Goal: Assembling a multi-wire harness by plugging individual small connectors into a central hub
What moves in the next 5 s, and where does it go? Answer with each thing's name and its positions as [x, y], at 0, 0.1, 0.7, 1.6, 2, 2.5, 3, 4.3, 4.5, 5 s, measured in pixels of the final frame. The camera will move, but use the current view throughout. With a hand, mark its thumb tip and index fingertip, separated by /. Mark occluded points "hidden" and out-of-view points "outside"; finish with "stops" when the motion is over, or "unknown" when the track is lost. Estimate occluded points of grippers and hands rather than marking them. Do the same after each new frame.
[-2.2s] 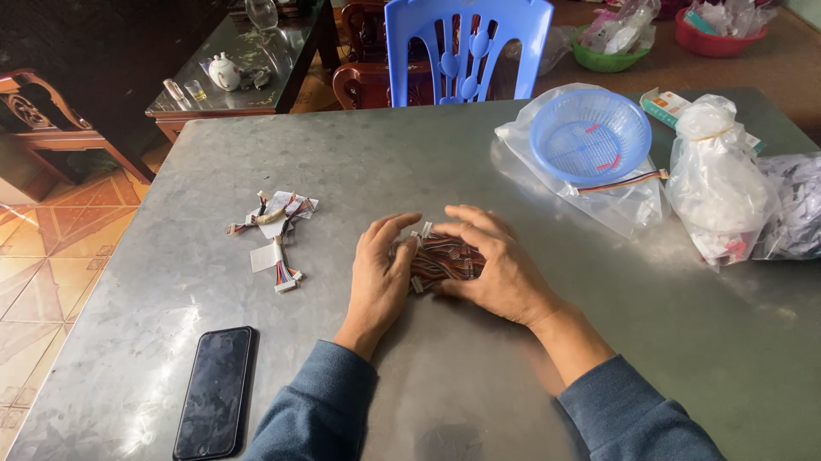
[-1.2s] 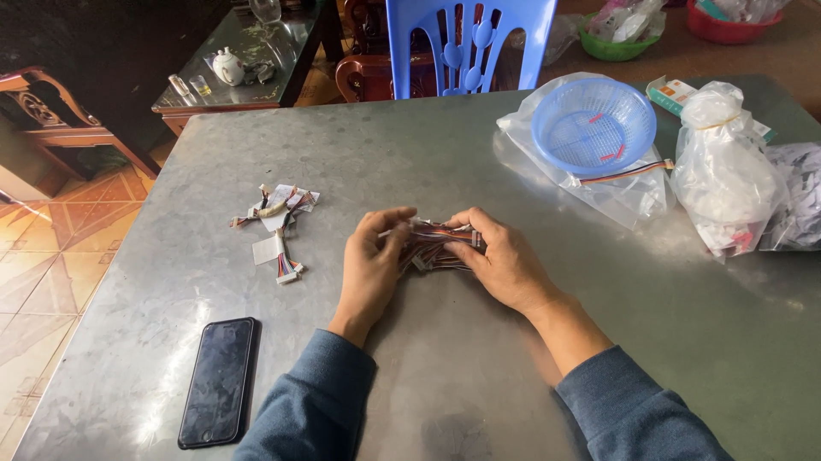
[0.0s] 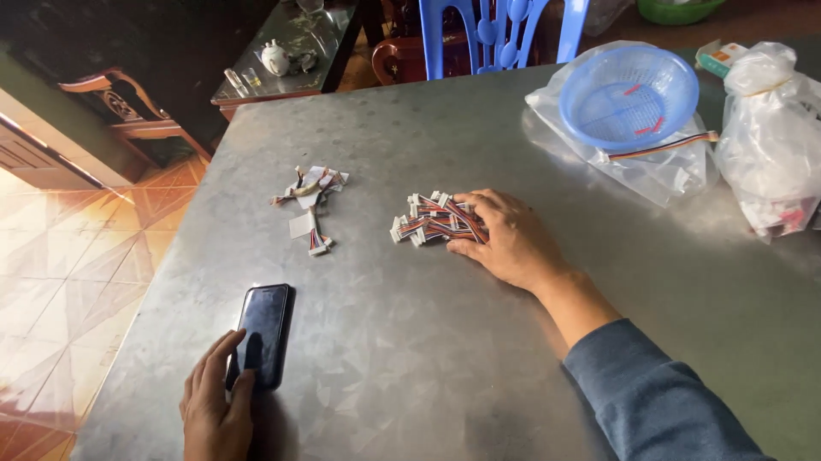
black smartphone: [263, 336] [266, 334] [263, 333] [298, 264] stops
left hand: [246, 380]/[241, 334] [243, 390]/[239, 334] [278, 383]/[244, 329] [416, 208]/[411, 184] [443, 209]/[443, 171] [430, 203]/[428, 190] [443, 198]/[430, 171] [427, 199]/[431, 188] [433, 202]/[436, 190] [420, 196]/[422, 185]
right hand: [451, 245]/[457, 199] [450, 245]/[457, 201] [449, 244]/[456, 201] [450, 244]/[454, 194] [455, 236]/[455, 200] [458, 223]/[453, 203] [464, 204]/[451, 195] [456, 213]/[463, 187] [443, 229]/[449, 193] [478, 197]/[467, 190]

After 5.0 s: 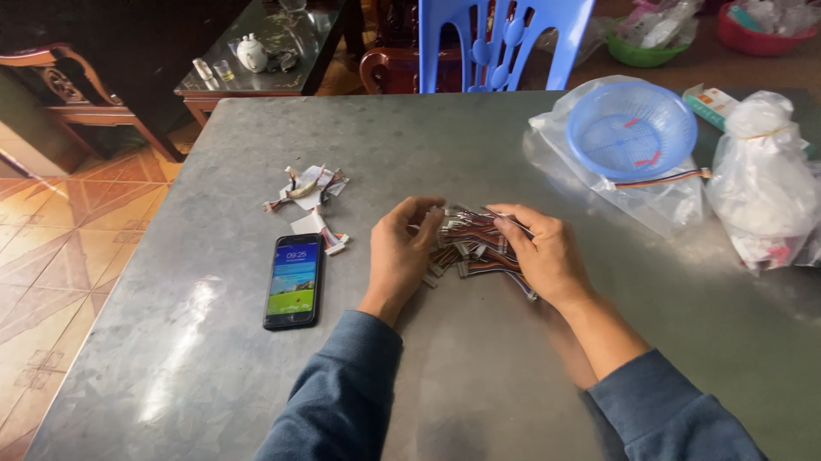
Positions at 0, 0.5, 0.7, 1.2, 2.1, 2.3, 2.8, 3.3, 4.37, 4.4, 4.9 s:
pile of multicolored wire harnesses: [472, 242] [472, 242] [470, 240] [468, 240] [477, 241] [474, 238] [464, 244] [469, 237] [479, 220] [477, 219] [471, 217]
left hand: [438, 213]/[438, 201] [428, 237]/[428, 212] [443, 274]/[436, 210] [459, 249]/[435, 227] [479, 288]/[470, 253] [467, 273]/[462, 251] [408, 231]/[410, 214] [418, 225]/[418, 216] [485, 249]/[453, 197] [481, 245]/[448, 194] [468, 259]/[437, 247]
right hand: [498, 218]/[486, 211] [468, 264]/[475, 212] [482, 262]/[475, 212] [478, 232]/[474, 214] [486, 281]/[492, 217] [477, 263]/[487, 223] [467, 276]/[477, 204] [484, 238]/[484, 213] [507, 218]/[529, 214] [505, 219]/[527, 214] [499, 228]/[510, 232]

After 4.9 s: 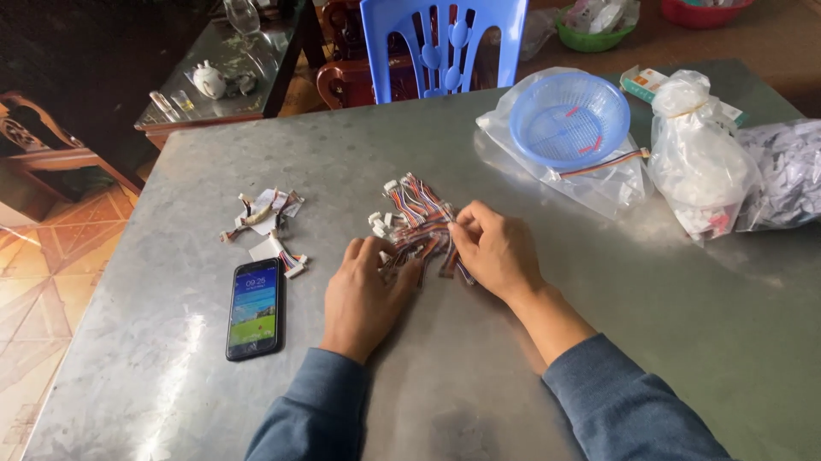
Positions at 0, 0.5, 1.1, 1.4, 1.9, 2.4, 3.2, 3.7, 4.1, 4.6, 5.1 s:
pile of multicolored wire harnesses: [419, 223] [420, 221] [419, 205] [411, 206] [405, 203] stops
single multicolored wire harness: hidden hidden hidden hidden [447, 217] [426, 219] [428, 226] [434, 230] [415, 218] [427, 227] [459, 204]
left hand: [422, 264]/[392, 255] [394, 272]/[381, 303] [412, 234]/[408, 238] [408, 235]/[405, 243] [413, 247]/[408, 228] [416, 247]/[414, 241] [429, 263]/[430, 261] [428, 262]/[430, 263] [409, 240]/[421, 244] [422, 246]/[430, 250] [432, 285]/[429, 274]
right hand: [452, 229]/[462, 231] [462, 222]/[469, 227] [457, 245]/[433, 222] [444, 239]/[431, 236] [439, 214]/[450, 230] [432, 206]/[431, 225] [415, 241]/[421, 244] [424, 218]/[438, 231] [426, 220]/[430, 226] [423, 219]/[425, 219] [451, 215]/[457, 211]

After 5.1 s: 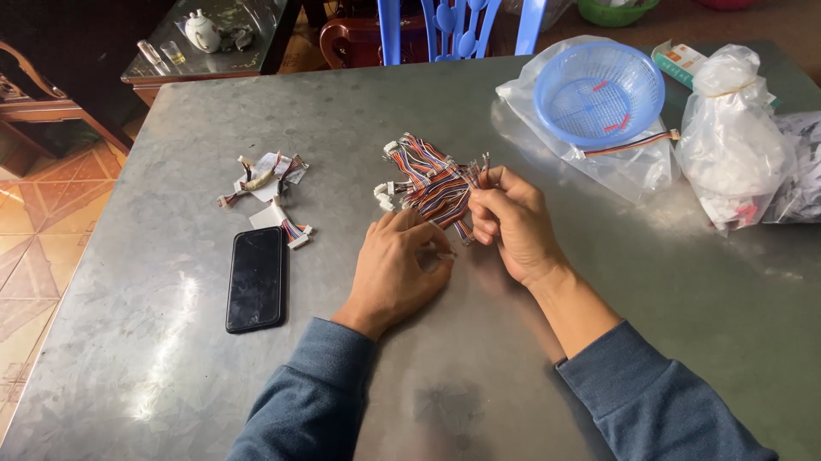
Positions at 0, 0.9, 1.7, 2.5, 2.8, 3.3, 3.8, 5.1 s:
single multicolored wire harness: [481, 179] [449, 204] stops
left hand: [446, 265]/[443, 253] [413, 210]/[418, 196] [421, 216]/[424, 199] [424, 217]/[428, 202] [421, 225]/[427, 195] [425, 223]/[432, 196] [426, 215]/[431, 205] [426, 225]/[432, 199]
right hand: [471, 191]/[478, 188] [434, 217]/[443, 215] [430, 229]/[438, 225] [436, 213]/[444, 210] [438, 217]/[450, 214] [440, 221]/[451, 217] [435, 222]/[441, 215] [438, 223]/[452, 219]

